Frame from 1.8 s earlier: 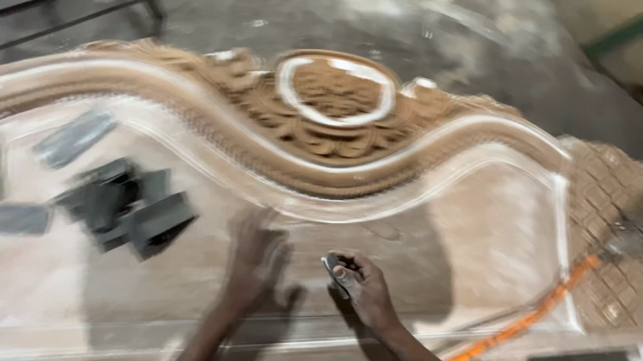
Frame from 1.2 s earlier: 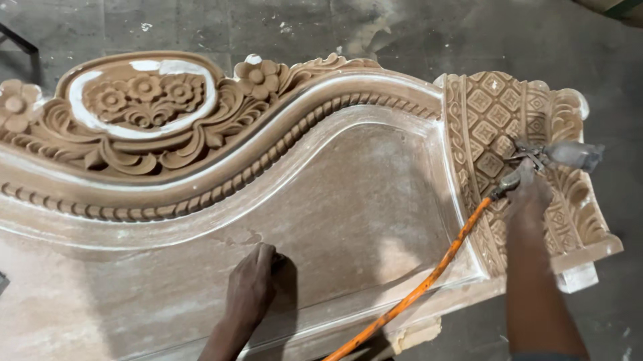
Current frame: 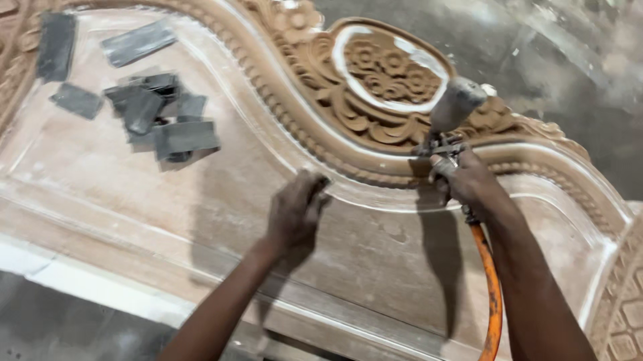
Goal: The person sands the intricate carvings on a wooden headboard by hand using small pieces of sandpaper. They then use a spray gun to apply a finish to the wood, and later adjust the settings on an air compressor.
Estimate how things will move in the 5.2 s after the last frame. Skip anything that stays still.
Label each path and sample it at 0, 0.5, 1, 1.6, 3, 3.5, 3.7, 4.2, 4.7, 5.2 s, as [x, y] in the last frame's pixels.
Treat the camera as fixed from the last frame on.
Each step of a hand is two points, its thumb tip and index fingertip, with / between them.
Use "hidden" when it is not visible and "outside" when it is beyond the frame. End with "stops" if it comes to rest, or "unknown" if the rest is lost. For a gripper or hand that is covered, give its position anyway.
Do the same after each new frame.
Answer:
spray gun with grey cup: [449, 135] [241, 3] outside [459, 201] outside outside outside outside hidden hidden
orange air hose: [493, 286] [284, 187] [207, 134] [420, 291] outside outside outside outside outside hidden
left hand: [327, 194]/[321, 182] [229, 148]/[232, 130] [234, 151]/[236, 135] [232, 170]/[241, 150] outside outside outside outside outside outside
right hand: [435, 156]/[429, 156] [261, 42]/[266, 32] outside [447, 206]/[448, 206] outside [639, 342]/outside outside outside outside outside

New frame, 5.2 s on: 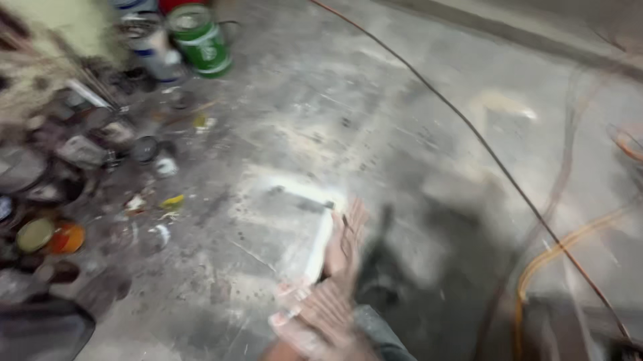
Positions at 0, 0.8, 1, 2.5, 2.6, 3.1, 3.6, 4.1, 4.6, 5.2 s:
left hand: [348, 222]/[367, 207] outside outside outside outside outside outside outside outside outside
right hand: [377, 253]/[373, 220] outside outside outside outside outside outside outside outside outside

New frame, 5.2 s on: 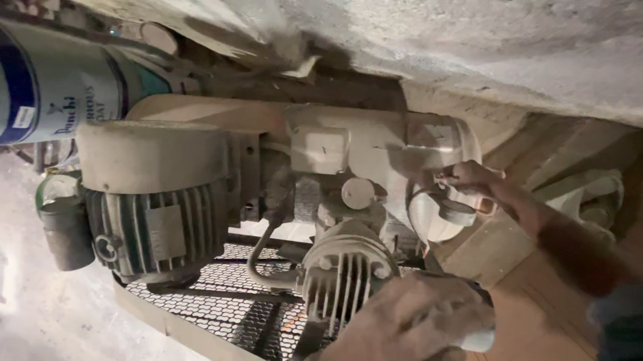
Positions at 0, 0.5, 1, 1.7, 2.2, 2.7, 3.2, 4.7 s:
left hand: [468, 348]/[478, 311] outside/[494, 360] outside/[464, 335] outside/[435, 357] unknown
right hand: [441, 180]/[443, 180] [445, 181]/[448, 174] [447, 179]/[453, 178] [446, 178]/[454, 175] [397, 165]/[408, 158] [185, 224]/[197, 216] [44, 311]/[63, 301] outside

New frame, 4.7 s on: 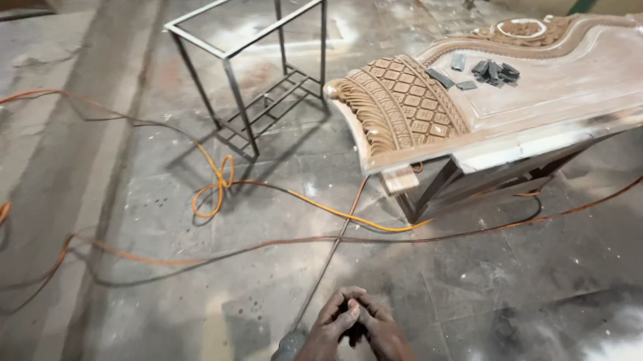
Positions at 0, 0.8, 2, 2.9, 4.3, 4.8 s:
dark folded sandpaper piece: hidden hidden hidden [474, 64] [380, 54] [373, 60]
left hand: [356, 310]/[363, 296] [374, 86]/[381, 87] [480, 61]/[488, 57] [471, 62]/[471, 63] [384, 44]/[389, 41] [380, 54]/[383, 54]
right hand: [355, 309]/[348, 300] [409, 117]/[419, 120] [390, 91]/[399, 100] [388, 90]/[396, 96] [372, 58]/[376, 65] [368, 62]/[373, 73]

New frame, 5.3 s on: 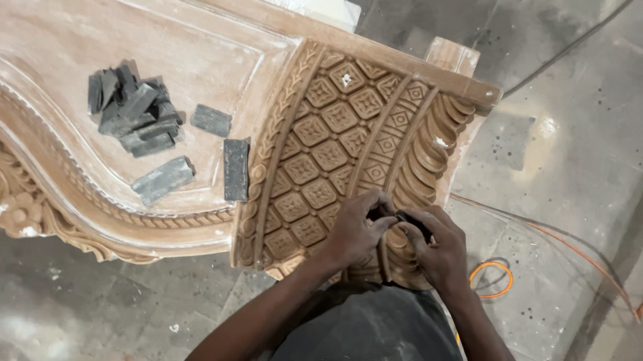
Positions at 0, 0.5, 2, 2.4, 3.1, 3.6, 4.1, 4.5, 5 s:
dark folded sandpaper piece: [410, 223] [494, 124] [495, 110] [468, 117] [459, 110] [457, 120] [456, 126] [483, 129] [468, 145]
left hand: [398, 219]/[390, 210] [448, 139]/[450, 124] [449, 130]/[449, 121] [439, 134]/[444, 117] [438, 135]/[442, 118] [435, 132]/[437, 116] [434, 127]/[437, 114] [433, 131]/[436, 118] [428, 129]/[431, 116]
right hand: [403, 226]/[405, 210] [474, 130]/[478, 115] [482, 116]/[484, 105] [465, 118]/[469, 114] [460, 112]/[460, 103] [456, 126]/[459, 119] [451, 125]/[453, 120] [469, 136]/[469, 125] [452, 141]/[459, 137]

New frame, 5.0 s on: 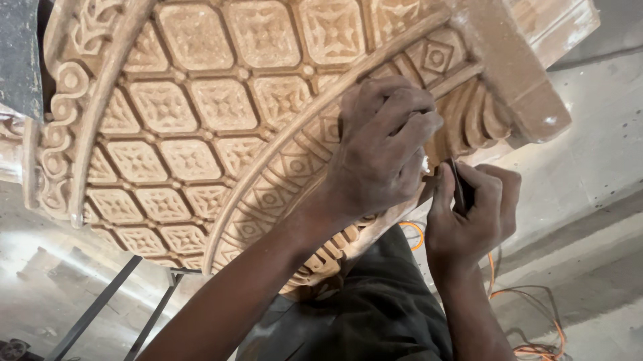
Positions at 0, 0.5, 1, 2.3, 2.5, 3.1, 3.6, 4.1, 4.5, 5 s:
dark folded sandpaper piece: [458, 186] [442, 175] [473, 227] [475, 208] [481, 191] [438, 169] [430, 147] [440, 172] [430, 183] [405, 192]
left hand: [418, 136]/[435, 122] [421, 143]/[436, 126] [432, 199]/[456, 176] [418, 255]/[437, 237] [393, 180]/[409, 165] [382, 159]/[396, 136] [383, 162]/[394, 139] [380, 156]/[393, 142] [376, 161]/[391, 144] [361, 161]/[375, 147]
right hand: [442, 163]/[456, 167] [441, 161]/[446, 164] [478, 221]/[490, 212] [472, 199]/[481, 200] [463, 178]/[484, 169] [437, 168]/[449, 165] [429, 155]/[440, 156] [443, 165]/[451, 156] [430, 178]/[442, 181] [409, 197]/[406, 189]

